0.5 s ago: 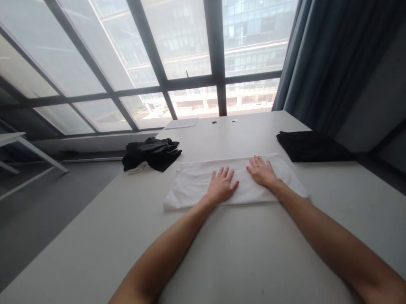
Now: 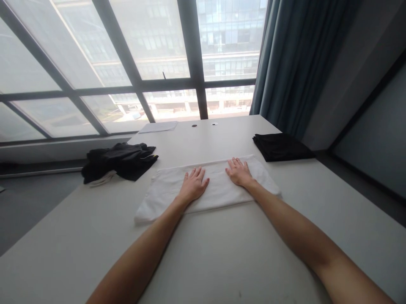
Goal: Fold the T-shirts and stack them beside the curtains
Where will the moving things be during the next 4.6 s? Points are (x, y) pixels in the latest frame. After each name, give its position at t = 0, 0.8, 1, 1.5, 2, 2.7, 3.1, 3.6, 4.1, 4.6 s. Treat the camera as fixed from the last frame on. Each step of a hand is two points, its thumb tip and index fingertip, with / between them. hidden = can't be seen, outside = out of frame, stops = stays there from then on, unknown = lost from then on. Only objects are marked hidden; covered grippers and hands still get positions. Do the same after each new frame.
right hand: (227, 168)/(228, 160) (227, 169)/(229, 161) (227, 169)/(229, 161) (226, 166)/(227, 158) (222, 169)/(222, 161) (226, 168)/(228, 161) (226, 168)/(228, 161) (227, 168)/(228, 161) (214, 169)/(211, 161) (209, 171)/(207, 164)

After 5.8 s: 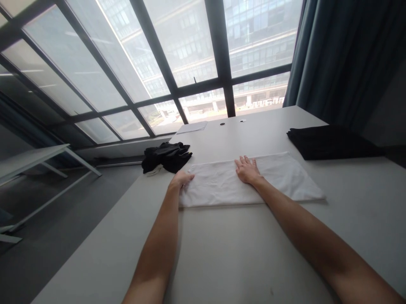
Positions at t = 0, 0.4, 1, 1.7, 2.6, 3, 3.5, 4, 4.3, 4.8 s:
white T-shirt: (241, 182) (242, 181) (249, 179) (257, 174) (274, 173) (276, 173) (276, 174) (270, 178) stops
left hand: (195, 177)/(191, 177) (194, 176)/(193, 171) (210, 159)/(208, 149) (251, 193)/(254, 165) (294, 194)/(301, 177) (299, 197)/(306, 181) (286, 180)/(287, 170) (262, 169)/(259, 160) (271, 163)/(268, 154) (271, 163)/(267, 155)
right hand: (238, 167)/(236, 160) (238, 167)/(236, 160) (231, 154)/(229, 158) (245, 154)/(243, 154) (283, 154)/(285, 157) (288, 158)/(290, 157) (286, 153)/(286, 151) (274, 158)/(275, 151) (277, 158)/(278, 152) (277, 169)/(274, 160)

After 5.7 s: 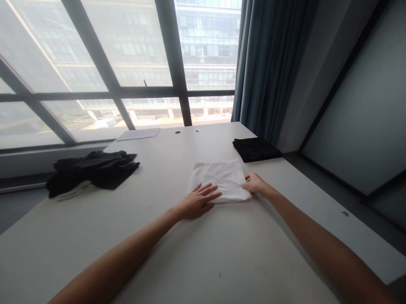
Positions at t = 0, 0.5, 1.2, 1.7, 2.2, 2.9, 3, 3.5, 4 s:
left hand: (213, 205)/(222, 193) (248, 202)/(250, 187) (231, 179)/(235, 183) (242, 189)/(245, 179) (242, 191)/(249, 184) (241, 202)/(248, 192) (234, 203)/(241, 191) (194, 202)/(197, 202) (195, 190)/(198, 191)
right hand: (242, 185)/(244, 180) (235, 165)/(237, 165) (239, 161)/(242, 171) (233, 159)/(235, 157) (231, 151)/(233, 147) (236, 163)/(237, 160) (237, 163)/(238, 159) (245, 197)/(243, 196) (241, 189)/(242, 193)

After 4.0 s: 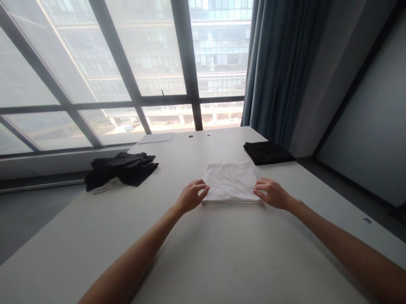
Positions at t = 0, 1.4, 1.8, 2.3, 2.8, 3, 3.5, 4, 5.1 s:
left hand: (210, 187)/(212, 188) (221, 178)/(221, 171) (222, 181)/(224, 176) (215, 179)/(215, 173) (229, 172)/(228, 164) (228, 171)/(227, 164) (208, 202)/(208, 197) (202, 201)/(206, 199) (207, 204)/(214, 191)
right hand: (253, 188)/(254, 192) (240, 173)/(240, 168) (240, 173)/(240, 168) (240, 174)/(239, 169) (240, 170)/(244, 163) (241, 169)/(244, 163) unknown

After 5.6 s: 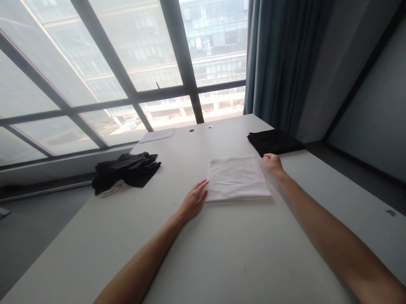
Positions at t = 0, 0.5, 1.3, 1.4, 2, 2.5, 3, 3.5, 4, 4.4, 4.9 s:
white T-shirt: (237, 178) (236, 178) (241, 170) (245, 166) (283, 129) (278, 137) (275, 140) stops
left hand: (207, 191)/(210, 182) (215, 174)/(212, 173) (220, 169)/(213, 161) (223, 164)/(216, 156) (263, 131)/(255, 125) (259, 141)/(253, 135) (264, 132)/(260, 128) (268, 134)/(263, 130) (252, 144)/(249, 139) (210, 175)/(208, 169) (207, 191)/(204, 181)

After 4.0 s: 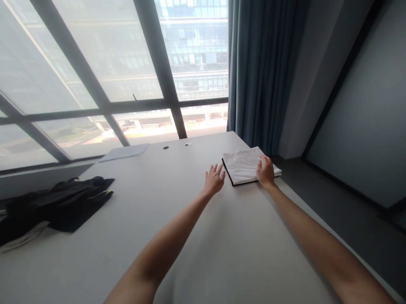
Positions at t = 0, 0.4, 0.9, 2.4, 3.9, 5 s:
black T-shirt: (58, 204) (58, 204) (58, 204) (58, 204) (75, 207) (122, 220)
left hand: (224, 172)/(222, 165) (169, 214)/(170, 204) (160, 238)/(162, 222) unknown
right hand: (260, 161)/(258, 156) (205, 197)/(205, 188) (167, 233)/(171, 218) (168, 232)/(172, 218) (168, 232)/(171, 219) (183, 212)/(182, 205)

